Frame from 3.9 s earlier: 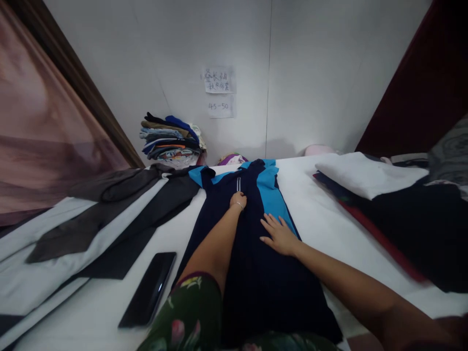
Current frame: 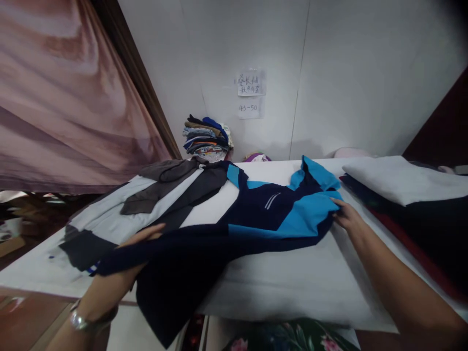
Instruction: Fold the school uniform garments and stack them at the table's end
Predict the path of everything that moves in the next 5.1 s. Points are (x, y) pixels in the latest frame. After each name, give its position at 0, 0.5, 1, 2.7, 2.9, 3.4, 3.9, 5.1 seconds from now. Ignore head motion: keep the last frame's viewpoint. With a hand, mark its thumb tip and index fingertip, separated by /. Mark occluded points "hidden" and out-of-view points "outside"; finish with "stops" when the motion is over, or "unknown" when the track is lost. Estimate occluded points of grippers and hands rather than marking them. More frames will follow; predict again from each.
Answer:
navy and light blue hooded school jacket: (234, 226) (260, 219) (286, 119) (277, 215) (276, 210) (274, 209) (279, 211) (287, 214)
left hand: (155, 247)/(161, 227) (199, 169)/(194, 164) (184, 105)/(179, 98) (239, 220)/(235, 210) (237, 218)/(233, 209) (237, 218)/(232, 208) (237, 218)/(233, 208) (256, 242)/(256, 225)

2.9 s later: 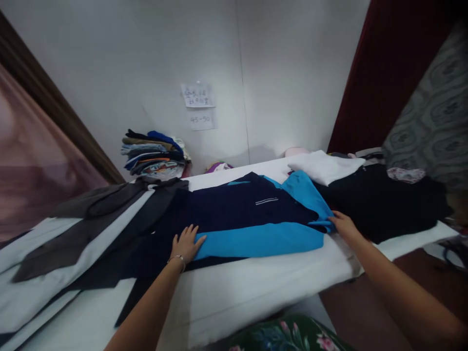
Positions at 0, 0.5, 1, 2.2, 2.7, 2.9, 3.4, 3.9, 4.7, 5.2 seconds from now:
navy and light blue hooded school jacket: (241, 216) (240, 216) (243, 216) (250, 217) (253, 216) (253, 216) (254, 216) (252, 217) stops
left hand: (203, 236)/(198, 227) (203, 236)/(197, 227) (203, 236)/(198, 227) (225, 254)/(223, 237) (229, 241)/(233, 240) (225, 237)/(232, 233) (216, 248)/(226, 238) (226, 257)/(225, 239) (228, 246)/(223, 232) (222, 243)/(214, 232)

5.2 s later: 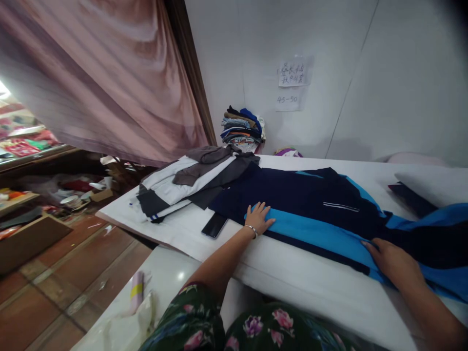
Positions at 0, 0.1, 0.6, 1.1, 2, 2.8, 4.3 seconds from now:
left hand: (275, 219)/(270, 207) (273, 216)/(268, 205) (265, 211)/(260, 201) (256, 204)/(250, 195) (255, 199)/(247, 192) (267, 199)/(261, 193) (239, 184)/(233, 183)
right hand: (364, 242)/(369, 249) (363, 242)/(368, 245) (336, 248)/(338, 231) (337, 247)/(339, 230) (324, 245)/(326, 228) (325, 245)/(326, 230) (326, 251)/(329, 233)

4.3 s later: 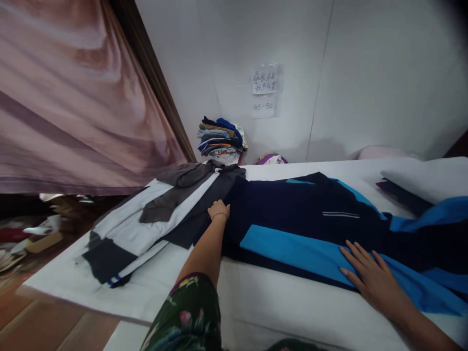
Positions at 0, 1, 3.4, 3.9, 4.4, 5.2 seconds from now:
navy and light blue hooded school jacket: (311, 226) (314, 229) (334, 235) (322, 236) (327, 245) (330, 247)
left hand: (228, 204)/(220, 204) (291, 237)/(288, 220) (252, 196)/(254, 195) (234, 215)/(238, 214) (252, 219)/(251, 213) (321, 272)/(315, 246)
right hand: (339, 272)/(337, 248) (324, 174)/(330, 179) unknown

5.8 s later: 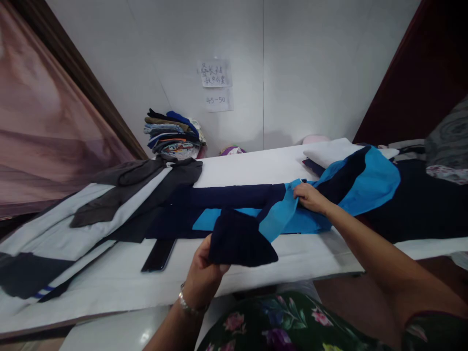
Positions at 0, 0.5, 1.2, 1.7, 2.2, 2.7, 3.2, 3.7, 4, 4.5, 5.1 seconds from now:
left hand: (232, 261)/(223, 242) (204, 229)/(215, 230) (182, 197)/(183, 189) (190, 194)/(189, 193) unknown
right hand: (301, 199)/(293, 202) (310, 202)/(306, 203) (295, 191)/(294, 190) (280, 184)/(281, 185) (283, 188)/(285, 188) (286, 188)/(287, 191) (283, 188)/(282, 189) (301, 182)/(302, 182) (309, 187)/(311, 186) (285, 180)/(284, 177) (285, 190)/(285, 188)

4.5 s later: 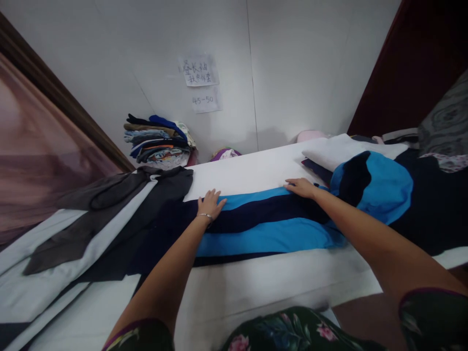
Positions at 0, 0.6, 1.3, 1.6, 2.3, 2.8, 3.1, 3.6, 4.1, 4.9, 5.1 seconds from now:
navy and light blue hooded school jacket: (263, 216) (261, 220) (259, 222) (254, 220) (257, 224) (256, 223) (257, 220) (256, 221) (260, 218) stops
left hand: (223, 200)/(219, 193) (223, 200)/(222, 196) (217, 199)/(213, 195) (211, 210)/(204, 201) (212, 215)/(207, 207) (170, 240)/(161, 242) (171, 239)/(159, 239) (162, 237)/(151, 232) (201, 226)/(193, 220) unknown
right hand: (287, 186)/(285, 183) (287, 197)/(286, 195) (288, 192)/(287, 190) (274, 208)/(269, 197) (276, 214)/(271, 202) stops

